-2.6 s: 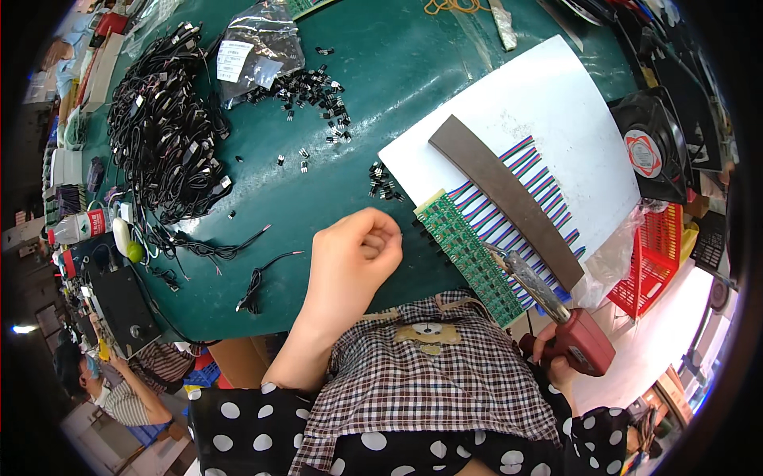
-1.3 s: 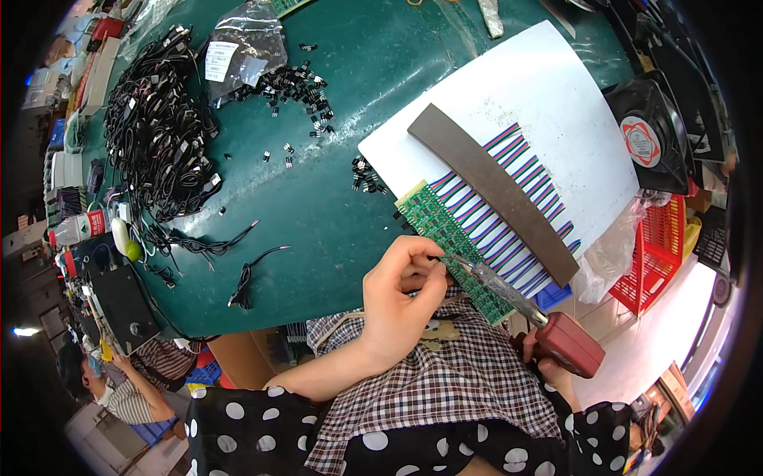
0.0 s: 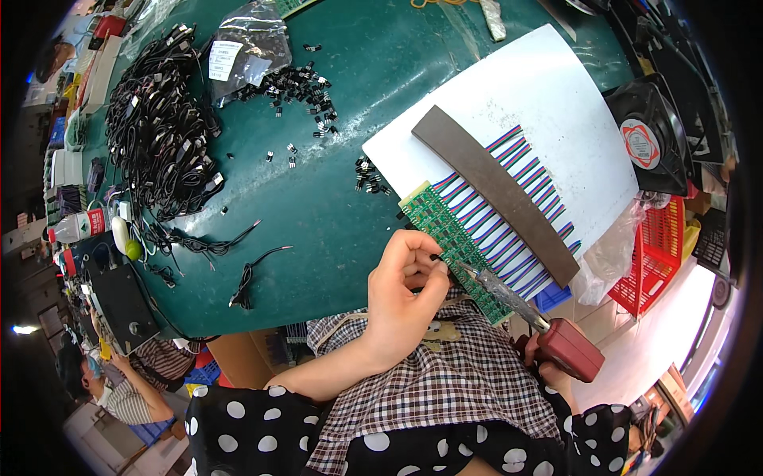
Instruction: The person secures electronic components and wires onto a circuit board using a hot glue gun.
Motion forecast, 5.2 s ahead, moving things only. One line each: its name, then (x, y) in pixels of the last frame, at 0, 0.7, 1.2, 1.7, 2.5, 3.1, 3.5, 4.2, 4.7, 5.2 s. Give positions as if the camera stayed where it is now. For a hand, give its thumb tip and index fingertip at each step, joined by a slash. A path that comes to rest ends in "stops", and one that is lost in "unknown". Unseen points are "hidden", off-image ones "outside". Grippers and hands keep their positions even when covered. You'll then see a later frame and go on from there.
red soldering gun: (557, 339) (554, 336) (571, 331) (575, 333) (568, 336) (553, 337) (548, 340) (564, 337) (565, 339) (551, 341)
left hand: (443, 267)/(436, 250) (445, 262)/(433, 249) (437, 261)/(426, 244) (418, 240)/(408, 225) (444, 279)/(437, 262) (442, 272)/(430, 253) (439, 273)/(429, 252) (441, 273)/(429, 248) (372, 195)/(363, 182) (351, 199)/(350, 189)
right hand: (533, 374)/(546, 324) (519, 372)/(540, 324) (554, 375)/(541, 327) (556, 373)/(542, 330) (551, 375)/(539, 331) (530, 374)/(541, 326) (522, 375)/(538, 327) (542, 375)/(533, 342) (548, 374)/(538, 342) (530, 376)/(543, 327)

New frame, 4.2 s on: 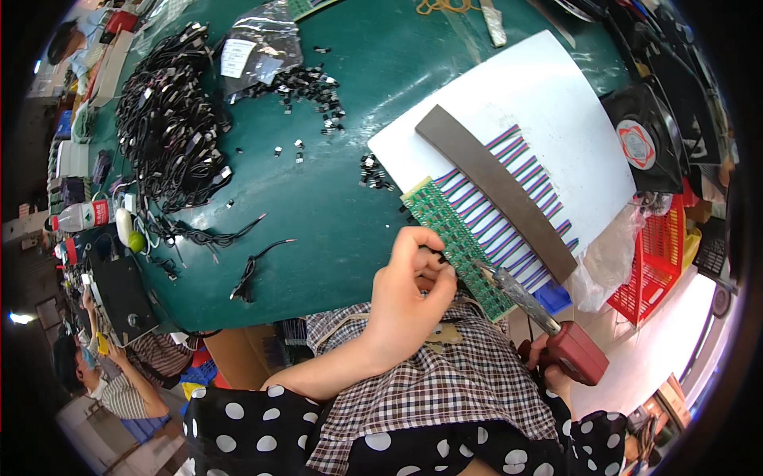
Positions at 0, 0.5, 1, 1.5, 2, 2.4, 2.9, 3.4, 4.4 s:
small black component: hidden hidden (371, 185) (457, 287) (462, 280) (454, 283) (449, 272) stops
left hand: (446, 271)/(436, 247) (382, 193)/(374, 180) (361, 196)/(361, 186) (445, 293)/(450, 282) (449, 288)/(453, 274) (447, 286)/(444, 273) (456, 278)/(439, 273) (451, 278)/(437, 280) (452, 276)/(439, 280)
right hand: (543, 378)/(535, 346) (549, 376)/(540, 346) (531, 380)/(545, 331) (552, 382)/(547, 338) (552, 378)/(543, 338) (551, 378)/(542, 338) (543, 379)/(537, 346) (529, 382)/(541, 338) (536, 385)/(545, 338)

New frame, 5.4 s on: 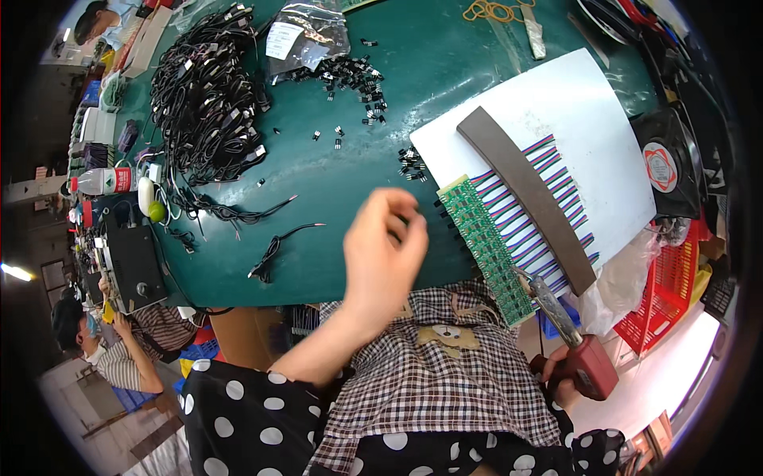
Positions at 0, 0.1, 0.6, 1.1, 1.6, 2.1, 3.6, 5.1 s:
red soldering gun: (582, 353) (581, 353) (580, 353) (582, 312) (581, 307) (586, 345) (564, 358) (567, 360)
small black component: hidden hidden hidden hidden (472, 295) (473, 272) (466, 266) hidden
left hand: (418, 222)/(410, 207) (409, 196)/(403, 179) (398, 186)/(395, 172) (395, 190)/(391, 178) (461, 293)/(468, 284) (474, 283)/(469, 269) (468, 280)/(462, 258) (471, 289)/(458, 288)
right hand: (565, 389)/(551, 354) (562, 388)/(549, 352) (561, 390)/(550, 350) (583, 355)/(552, 289) (571, 352)/(553, 292) (571, 382)/(548, 338) (542, 391)/(541, 356) (546, 392)/(542, 358)

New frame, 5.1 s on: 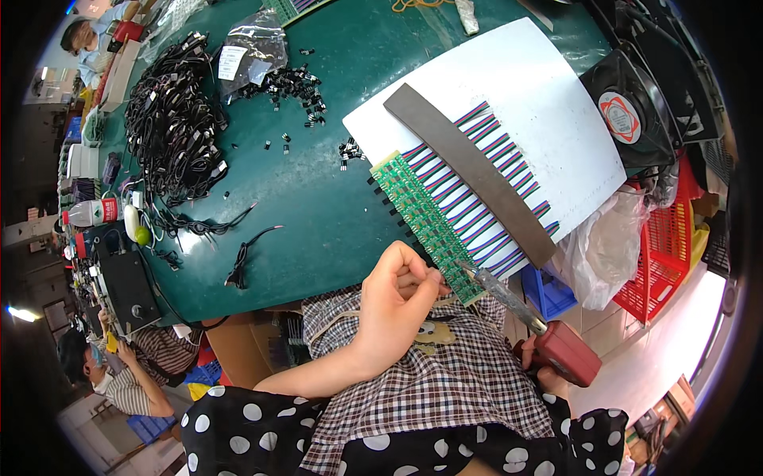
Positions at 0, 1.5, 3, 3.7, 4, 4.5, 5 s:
left hand: (434, 275)/(419, 276) (344, 165)/(333, 159) (434, 277)/(425, 271) (436, 281)/(426, 277) (438, 279)/(426, 277) (438, 279)/(427, 276) (351, 163)/(344, 153)
right hand: (535, 376)/(530, 340) (546, 375)/(543, 329) (536, 377)/(526, 343) (527, 381)/(538, 330) (522, 378)/(535, 333) (531, 382)/(528, 353) (550, 378)/(537, 342)

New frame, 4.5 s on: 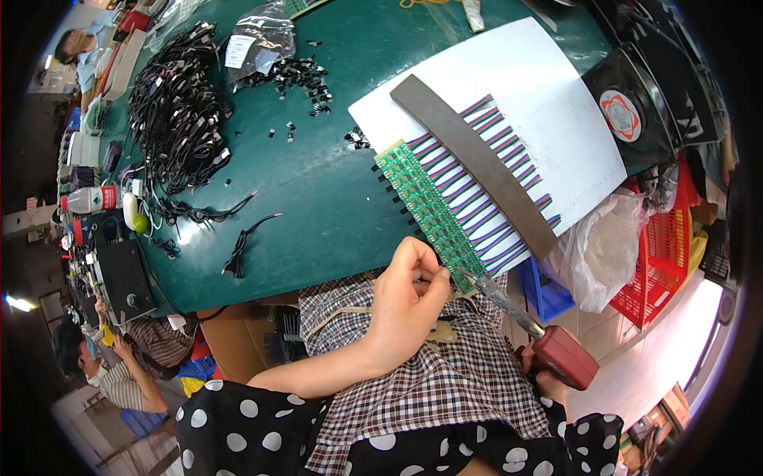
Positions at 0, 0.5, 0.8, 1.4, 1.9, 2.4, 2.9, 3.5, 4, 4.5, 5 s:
red soldering gun: (553, 345) (564, 340) (566, 337) (534, 288) (561, 293) (567, 343) (546, 353) (541, 355) (552, 354) (561, 346) (563, 347)
small black component: hidden hidden hidden (424, 267) (444, 271) (446, 278) (446, 278) (447, 278) (444, 275) hidden hidden
left hand: (443, 274)/(431, 269) (361, 154)/(354, 144) (350, 145)/(348, 138) (409, 264)/(417, 257) (434, 271)/(442, 264) (443, 291)/(439, 276) (440, 282)/(425, 276) (443, 280)/(424, 280) (444, 283)/(428, 283) (351, 141)/(348, 130) (415, 267)/(419, 260)
right hand: (532, 383)/(529, 354) (550, 379)/(538, 343) (549, 377)/(541, 328) (529, 336)/(500, 263) (552, 339)/(524, 266) (550, 384)/(537, 331) (528, 391)/(537, 338) (517, 390)/(533, 341) (535, 391)/(530, 353) (541, 386)/(541, 335) (543, 388)/(541, 338)

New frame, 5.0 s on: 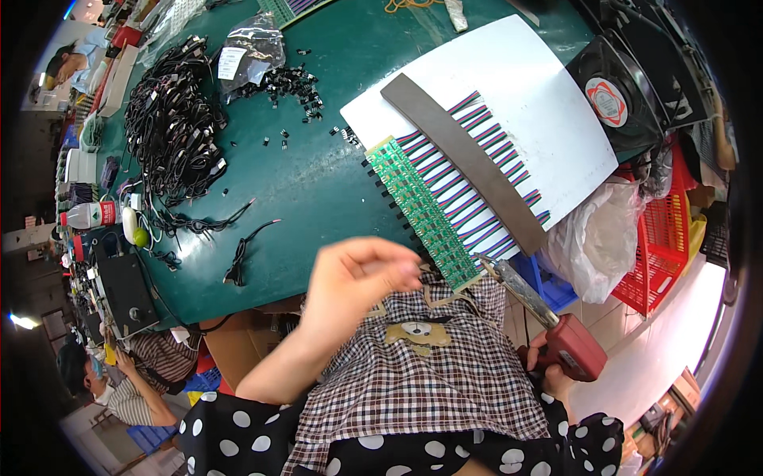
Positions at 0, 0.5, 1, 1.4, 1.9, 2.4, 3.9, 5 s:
red soldering gun: (565, 336) (554, 345) (548, 347) (546, 347) (542, 348) (558, 345) (536, 287) (527, 286)
small black component: (422, 265) (440, 279) (441, 280) (441, 281) (443, 282) (441, 279) hidden hidden
left hand: (408, 265)/(411, 257) (440, 286)/(423, 283) (440, 286)/(424, 283) (441, 285)/(425, 285) (441, 286)/(424, 284) (442, 288)/(427, 285) (377, 189)/(390, 165) (375, 185)/(387, 166)
right hand: (549, 378)/(542, 328) (537, 382)/(530, 345) (528, 383)/(540, 335) (526, 384)/(538, 335) (523, 385)/(533, 337) (533, 379)/(534, 345) (520, 327)/(522, 269) (488, 328)/(511, 268)

